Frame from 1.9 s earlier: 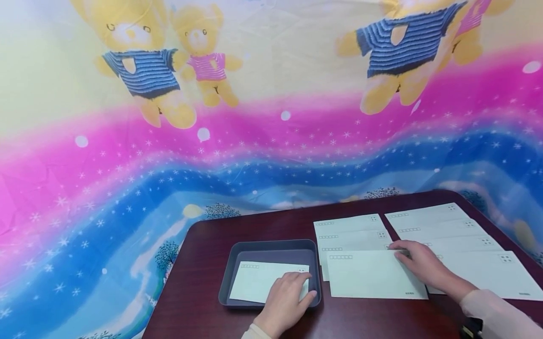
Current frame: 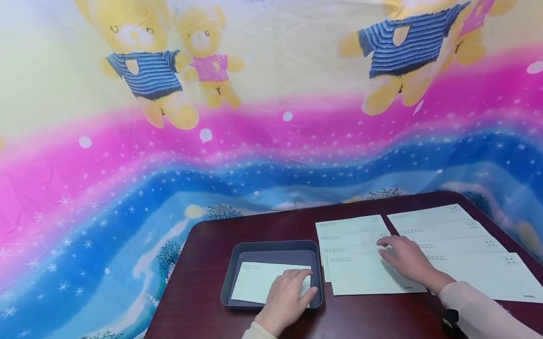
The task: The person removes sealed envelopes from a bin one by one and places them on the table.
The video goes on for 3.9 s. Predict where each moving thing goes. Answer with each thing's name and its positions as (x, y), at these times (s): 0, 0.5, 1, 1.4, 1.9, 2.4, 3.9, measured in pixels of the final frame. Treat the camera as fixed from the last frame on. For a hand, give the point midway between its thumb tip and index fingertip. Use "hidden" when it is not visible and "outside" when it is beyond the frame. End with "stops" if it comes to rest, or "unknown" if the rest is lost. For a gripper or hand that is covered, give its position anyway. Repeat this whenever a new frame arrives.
left hand: (317, 280) (311, 278) (305, 278) (301, 277) (295, 278) (289, 278) (265, 277)
right hand: (382, 248) (370, 247) (362, 251) (357, 252) (347, 257) (336, 261) (305, 271)

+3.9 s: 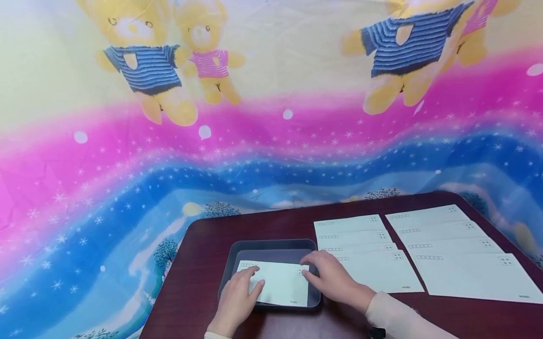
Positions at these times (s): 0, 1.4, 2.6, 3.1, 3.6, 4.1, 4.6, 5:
pale green envelope: (271, 282) (272, 283) (273, 272) (274, 267) (276, 264) (281, 262) (289, 260) (298, 261)
left hand: (263, 276) (253, 280) (251, 276) (250, 273) (250, 270) (251, 269) (255, 268) (260, 269)
right hand: (303, 270) (291, 282) (291, 257) (292, 253) (295, 251) (300, 248) (310, 247) (320, 247)

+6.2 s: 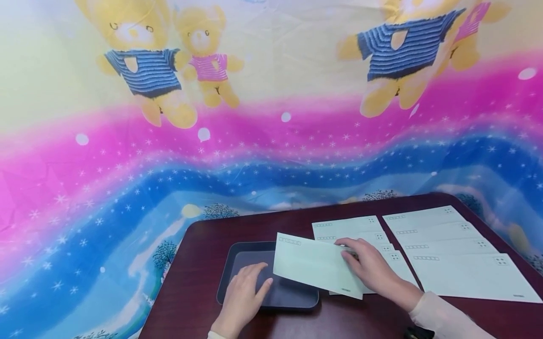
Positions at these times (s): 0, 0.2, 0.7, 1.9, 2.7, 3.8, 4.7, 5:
pale green envelope: (316, 264) (321, 265) (331, 265) (360, 275) (377, 281) (397, 288) (410, 289) (415, 288)
left hand: (273, 272) (275, 272) (281, 275) (297, 280) (305, 283) (315, 287) (325, 288) (329, 289)
right hand: (341, 250) (346, 250) (357, 251) (385, 258) (402, 261) (418, 267) (433, 271) (438, 269)

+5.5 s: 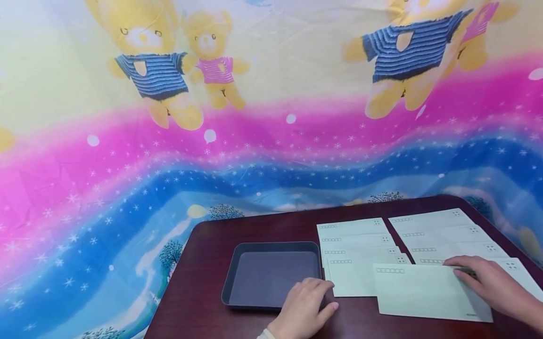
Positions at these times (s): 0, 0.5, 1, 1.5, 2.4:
pale green envelope: (429, 291) (437, 292) (445, 291) (454, 292) (472, 293)
left hand: (339, 296) (346, 301) (352, 307) (359, 313) (367, 320)
right hand: (453, 271) (459, 272) (467, 271) (474, 271) (492, 271)

